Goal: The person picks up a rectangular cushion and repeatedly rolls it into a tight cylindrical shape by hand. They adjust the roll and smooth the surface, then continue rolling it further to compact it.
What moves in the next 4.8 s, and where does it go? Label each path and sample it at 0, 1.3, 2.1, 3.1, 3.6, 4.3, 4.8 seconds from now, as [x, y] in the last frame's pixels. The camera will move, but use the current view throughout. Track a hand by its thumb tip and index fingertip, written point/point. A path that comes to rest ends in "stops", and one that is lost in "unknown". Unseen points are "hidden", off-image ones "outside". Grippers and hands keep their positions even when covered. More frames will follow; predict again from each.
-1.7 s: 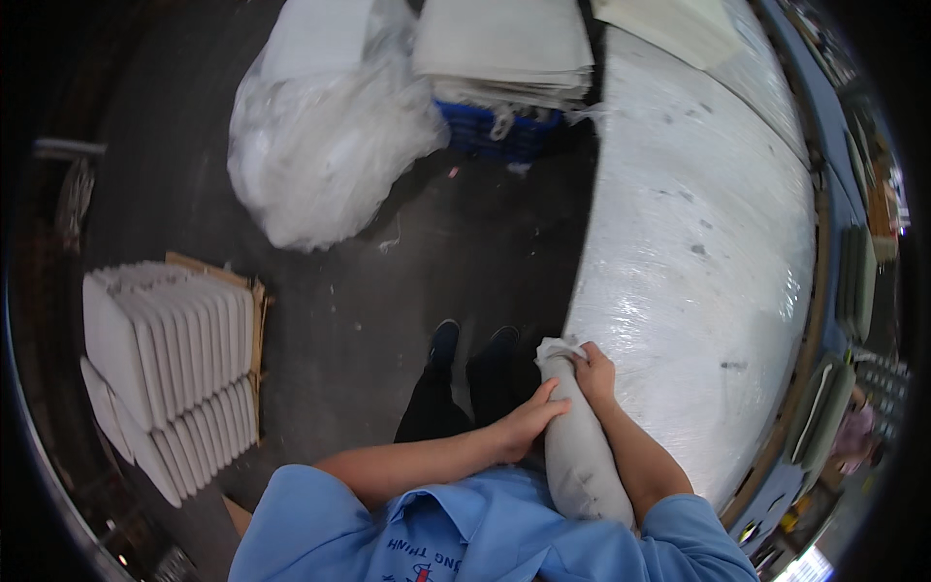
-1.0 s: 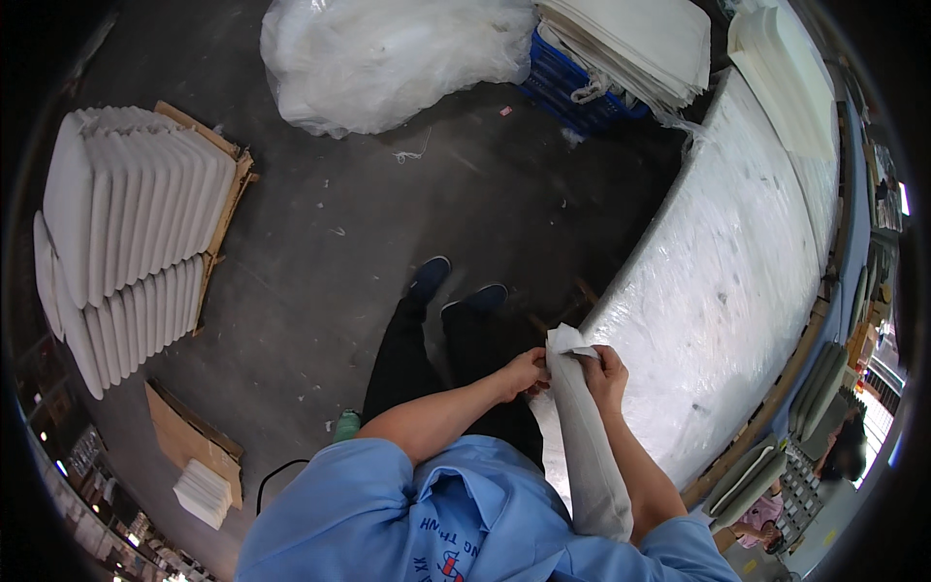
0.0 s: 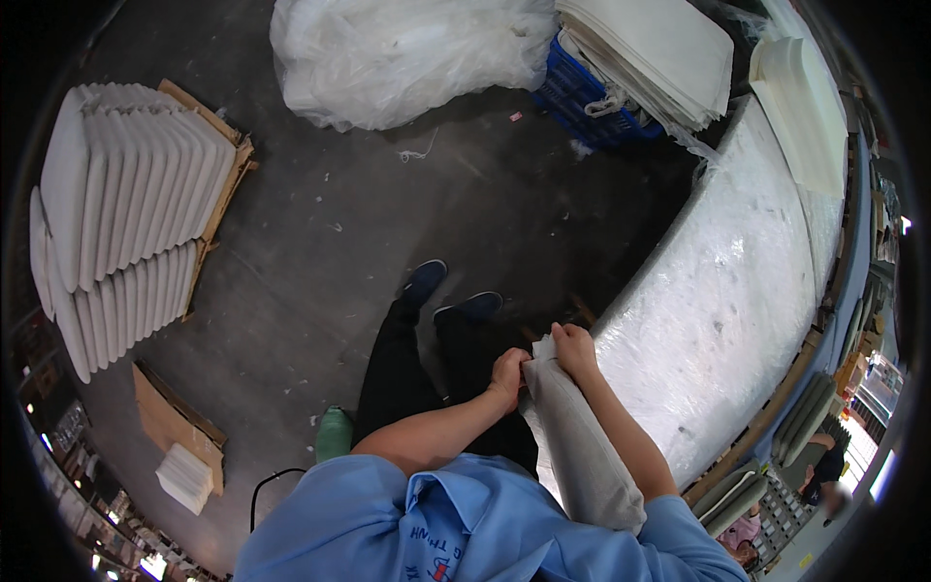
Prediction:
light gray fabric-covered cushion: [577, 439] [532, 455] [547, 447] [497, 447] [606, 479] [650, 513] [655, 507]
left hand: [525, 349]/[531, 357] [503, 345]/[523, 361] [506, 321]/[523, 343] [529, 298]/[530, 317] [591, 508]/[624, 473] [685, 473]/[705, 422] [598, 534]/[671, 491]
right hand: [551, 323]/[557, 337] [520, 314]/[530, 333] [532, 322]/[539, 327] [533, 313]/[532, 319] [612, 332]/[590, 321] [643, 535]/[677, 532] [699, 505]/[692, 524]

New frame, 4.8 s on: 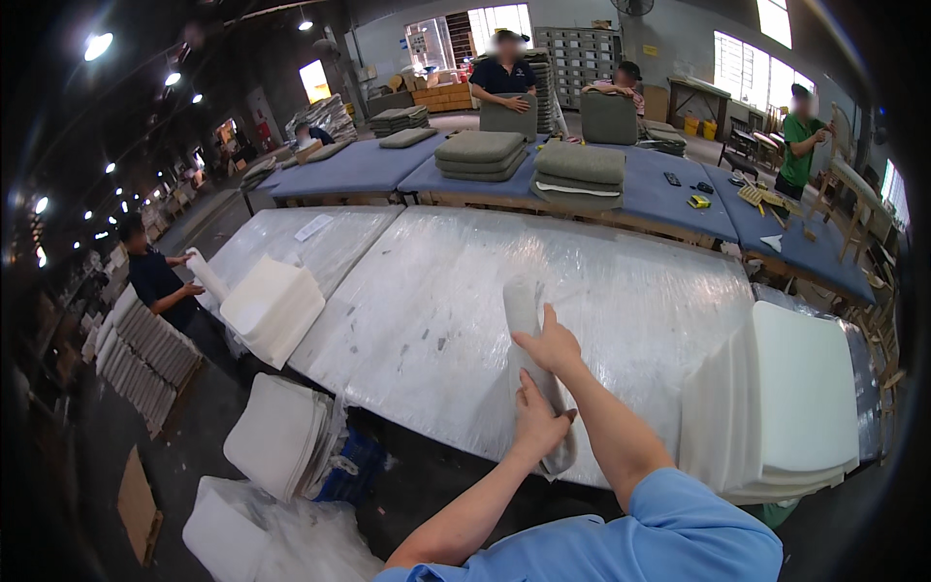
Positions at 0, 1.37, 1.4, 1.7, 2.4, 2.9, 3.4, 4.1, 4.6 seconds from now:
light gray fabric-covered cushion: [535, 375] [535, 360] [534, 359] [534, 356] [545, 374] [532, 398] [570, 348] [551, 359] [542, 384]
left hand: [574, 409]/[516, 375] [556, 354]/[549, 332] [555, 352]/[548, 334] [557, 340]/[547, 345] [543, 367]/[547, 380] [535, 379]/[537, 388] [565, 374]/[567, 335] [554, 360]/[552, 371] [538, 376]/[539, 386]
right hand: [516, 337]/[550, 302] [562, 345]/[565, 328] [561, 343]/[564, 329] [564, 331]/[565, 342] [585, 351]/[572, 363] [569, 360]/[553, 374] [574, 360]/[575, 336] [574, 351]/[577, 362] [575, 361]/[561, 374]

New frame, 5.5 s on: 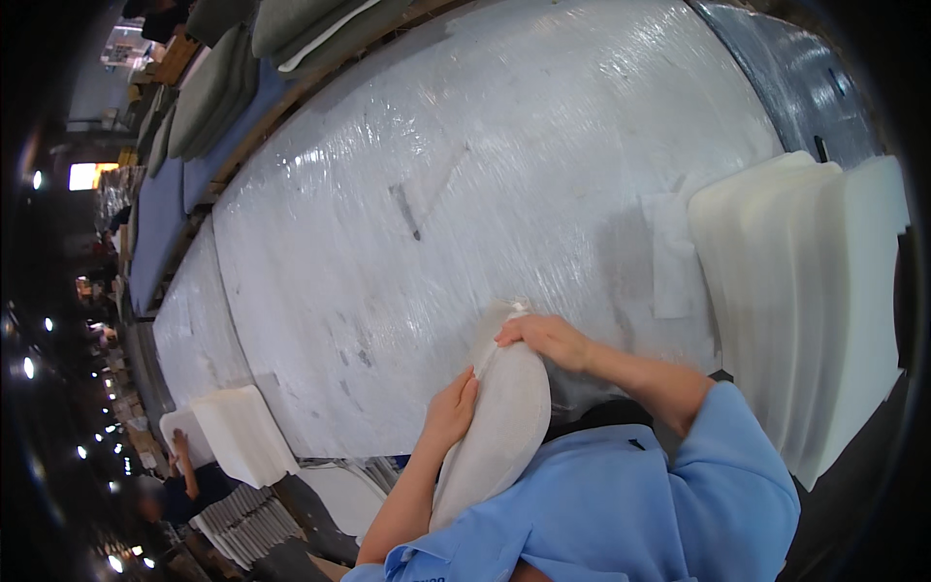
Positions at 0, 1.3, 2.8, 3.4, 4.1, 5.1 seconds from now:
light gray fabric-covered cushion: [498, 422] [496, 415] [502, 389] [495, 401] [496, 402] [502, 382]
left hand: [474, 380]/[472, 368] [490, 399]/[503, 386] [484, 378]/[499, 358] [477, 374]/[484, 355] [478, 372]/[481, 349] [478, 345]/[487, 329]
right hand: [523, 344]/[505, 340] [494, 384]/[517, 390] [477, 407]/[483, 408] [501, 355]/[497, 363] [515, 350]/[501, 348] [481, 412]/[483, 402]

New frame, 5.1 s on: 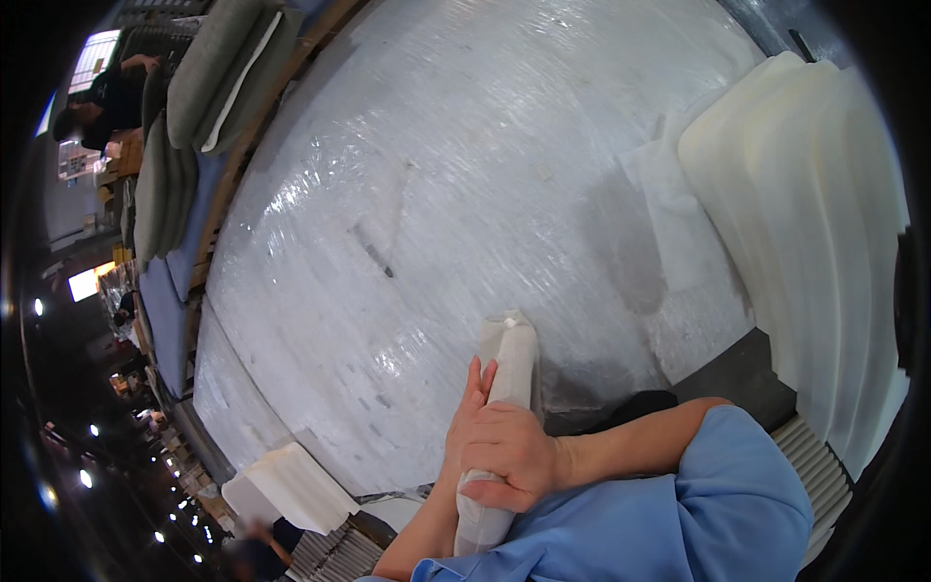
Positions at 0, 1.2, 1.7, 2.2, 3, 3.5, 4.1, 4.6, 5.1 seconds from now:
light gray fabric-covered cushion: [500, 429] [482, 452] [482, 455] [548, 455] [588, 441] [578, 451] [572, 441] [558, 434] [530, 489]
left hand: [471, 387]/[482, 361] [453, 450]/[427, 431] [461, 465]/[471, 446] [515, 421]/[518, 400] [540, 402]/[532, 379] [536, 404]/[540, 397] [536, 408]/[520, 392] [509, 413]/[499, 397] [559, 508]/[502, 479]
right hand: [470, 486]/[475, 468] [462, 446]/[451, 401] [465, 405]/[481, 408] [515, 371]/[529, 378] [504, 363]/[513, 352] [479, 362]/[494, 357] [476, 362]/[491, 357] [440, 361]/[437, 349] [552, 508]/[518, 464]

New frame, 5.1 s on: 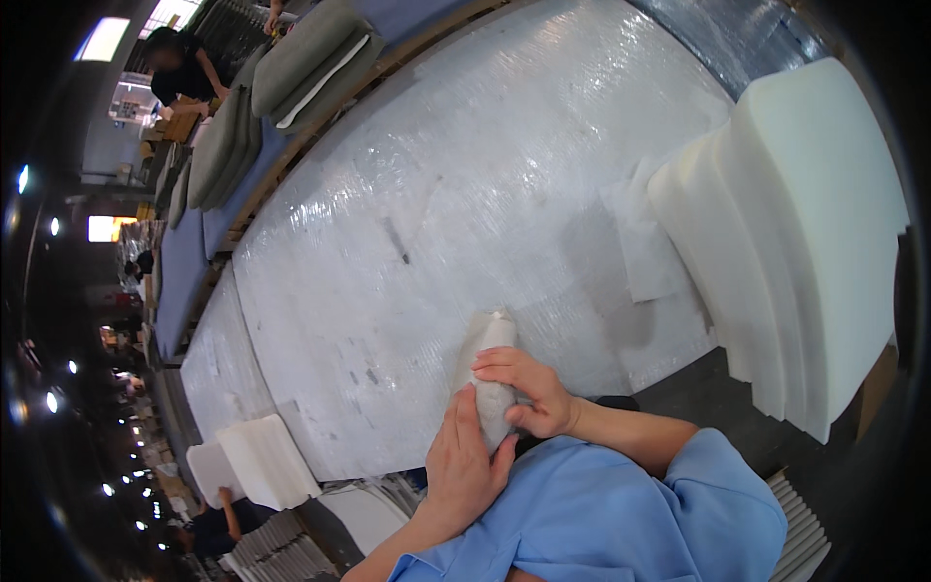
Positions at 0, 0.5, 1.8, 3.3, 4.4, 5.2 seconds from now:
light gray fabric-covered cushion: [490, 400] [464, 385] [467, 407] [465, 400] [480, 418] [455, 388]
left hand: [514, 438]/[468, 387] [469, 409]/[455, 387] [458, 402]/[471, 407] [460, 406]/[474, 411] [448, 358]/[462, 357] [394, 384]/[406, 351]
right hand: [506, 413]/[483, 374] [447, 378]/[472, 380] [467, 433]/[450, 379] [426, 376]/[437, 386] [496, 356]/[464, 363] [445, 342]/[431, 337]

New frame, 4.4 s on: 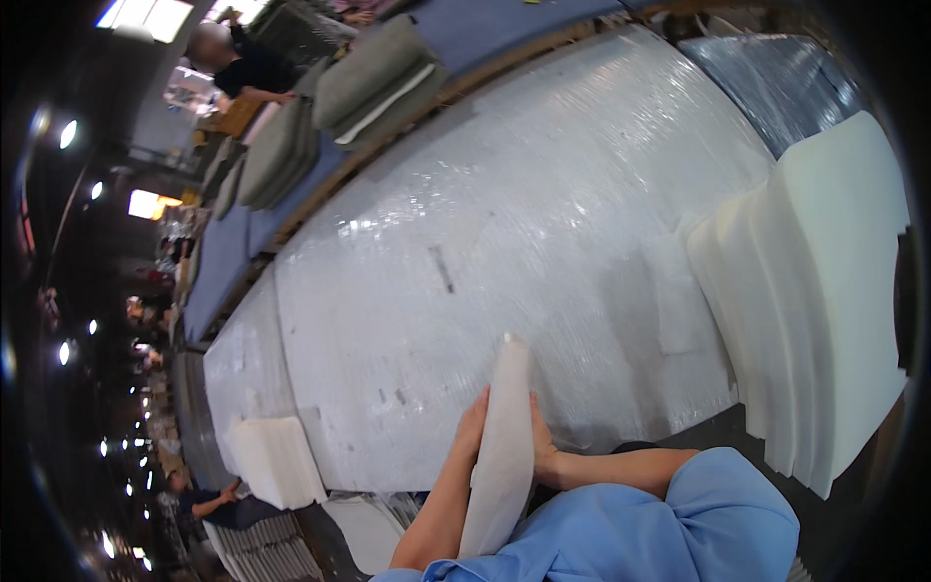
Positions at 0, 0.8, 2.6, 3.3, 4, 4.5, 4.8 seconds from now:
light gray fabric-covered cushion: [502, 448] [485, 415] [445, 437] [455, 421] [455, 418] [441, 411] [424, 406]
left hand: [481, 386]/[494, 388] [430, 403]/[445, 375] [398, 362]/[399, 344] [411, 346]/[428, 312] [410, 345]/[416, 294] [385, 320]/[396, 323] [365, 310]/[378, 323]
right hand: [527, 391]/[496, 394] [484, 371]/[470, 364] [427, 357]/[424, 353] [403, 264]/[432, 297] [425, 265]/[449, 283] [439, 282]/[436, 295] [420, 303]/[426, 326]

